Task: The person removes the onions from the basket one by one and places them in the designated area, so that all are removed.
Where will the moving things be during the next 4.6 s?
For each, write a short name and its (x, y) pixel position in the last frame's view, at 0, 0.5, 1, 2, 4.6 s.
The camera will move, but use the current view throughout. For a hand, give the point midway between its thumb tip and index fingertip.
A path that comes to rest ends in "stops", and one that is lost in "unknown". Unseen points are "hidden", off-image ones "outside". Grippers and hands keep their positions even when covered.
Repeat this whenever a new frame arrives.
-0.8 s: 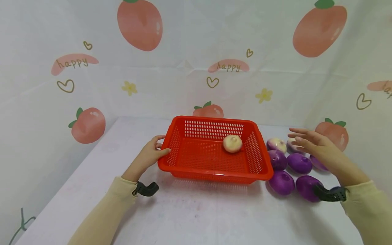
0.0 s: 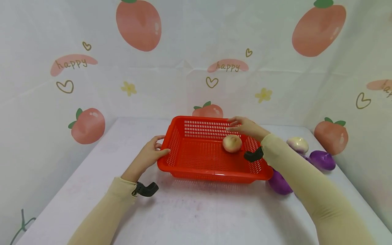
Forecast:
white onion: (232, 144) (232, 144) (230, 143) (252, 123) (336, 184)
right hand: (226, 126) (224, 139) (225, 144) (249, 121) (339, 177)

